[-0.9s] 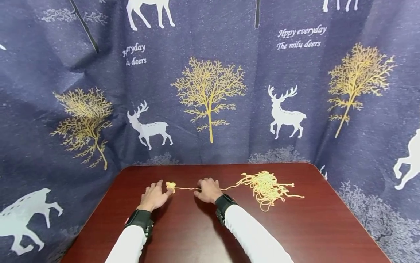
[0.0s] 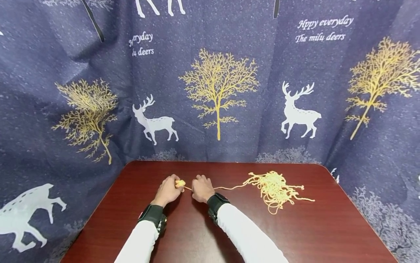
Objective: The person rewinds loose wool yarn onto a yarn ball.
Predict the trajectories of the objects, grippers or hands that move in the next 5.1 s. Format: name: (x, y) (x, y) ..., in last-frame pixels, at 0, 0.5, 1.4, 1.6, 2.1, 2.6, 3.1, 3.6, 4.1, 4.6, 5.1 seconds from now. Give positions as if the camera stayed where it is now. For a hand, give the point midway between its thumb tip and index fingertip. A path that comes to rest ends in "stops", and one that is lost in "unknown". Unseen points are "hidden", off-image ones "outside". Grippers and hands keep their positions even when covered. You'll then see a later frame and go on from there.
small yellow yarn ball: (180, 183) (199, 174) (217, 167) (219, 166) (212, 158) (199, 155) (221, 162) (219, 161) (216, 160) (221, 175) (226, 177)
left hand: (180, 185) (198, 175) (215, 167) (216, 167) (208, 159) (197, 157) (218, 164) (216, 162) (216, 162) (221, 176) (226, 178)
right hand: (193, 194) (209, 183) (217, 171) (219, 169) (222, 170) (242, 177) (222, 170) (224, 167) (221, 176) (227, 165) (227, 164)

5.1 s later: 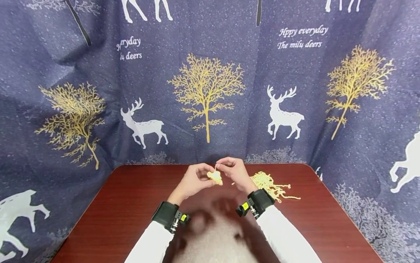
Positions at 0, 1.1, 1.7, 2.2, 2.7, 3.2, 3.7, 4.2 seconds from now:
small yellow yarn ball: (215, 177) (212, 175) (216, 170) (209, 162) (219, 179) (215, 162) (210, 158) (211, 168)
left hand: (215, 179) (213, 177) (214, 171) (208, 163) (218, 178) (213, 164) (209, 159) (211, 170)

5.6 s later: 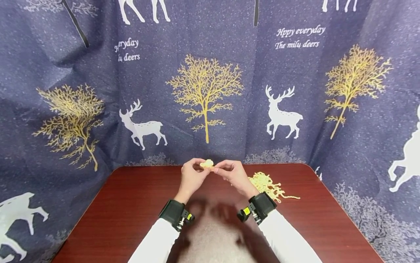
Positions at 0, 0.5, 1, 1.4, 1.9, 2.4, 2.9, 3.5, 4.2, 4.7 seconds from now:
small yellow yarn ball: (207, 164) (217, 177) (213, 165) (207, 161) (207, 165) (217, 179) (212, 165) (208, 167) (216, 177) (211, 165)
left hand: (207, 166) (216, 178) (211, 167) (206, 163) (207, 167) (216, 179) (210, 167) (207, 168) (214, 178) (210, 166)

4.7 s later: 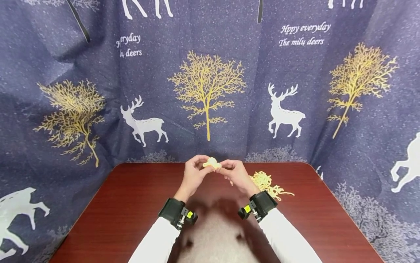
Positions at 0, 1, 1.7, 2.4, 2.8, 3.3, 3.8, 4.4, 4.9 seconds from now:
small yellow yarn ball: (212, 163) (213, 172) (210, 161) (209, 168) (216, 176) (209, 162) (205, 164) (215, 176) (209, 161)
left hand: (212, 164) (213, 173) (208, 163) (211, 169) (216, 177) (207, 163) (205, 165) (214, 177) (207, 163)

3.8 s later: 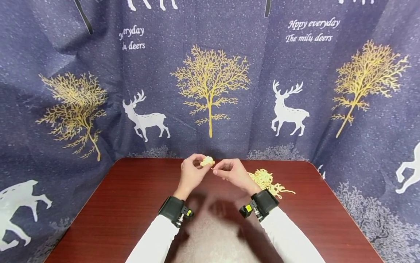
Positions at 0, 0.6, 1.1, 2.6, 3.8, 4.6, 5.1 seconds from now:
small yellow yarn ball: (207, 161) (217, 174) (212, 158) (214, 164) (205, 172) (222, 178) (216, 155)
left hand: (208, 162) (216, 174) (209, 160) (212, 166) (206, 173) (221, 178) (213, 158)
right hand: (213, 172) (217, 164) (215, 169) (220, 164) (223, 166) (227, 157) (219, 168)

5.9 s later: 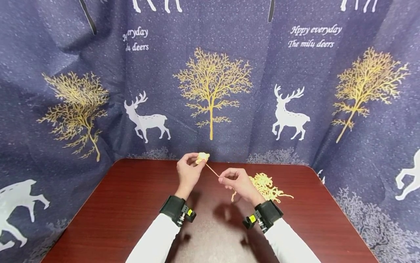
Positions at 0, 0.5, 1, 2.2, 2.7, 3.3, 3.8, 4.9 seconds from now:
small yellow yarn ball: (203, 158) (208, 172) (219, 184) (206, 162) (216, 181) (217, 175) (212, 160) (223, 181)
left hand: (201, 158) (208, 173) (218, 185) (205, 163) (216, 183) (215, 176) (210, 160) (222, 181)
right hand: (219, 180) (221, 170) (222, 164) (216, 173) (220, 167) (218, 166) (215, 174) (227, 161)

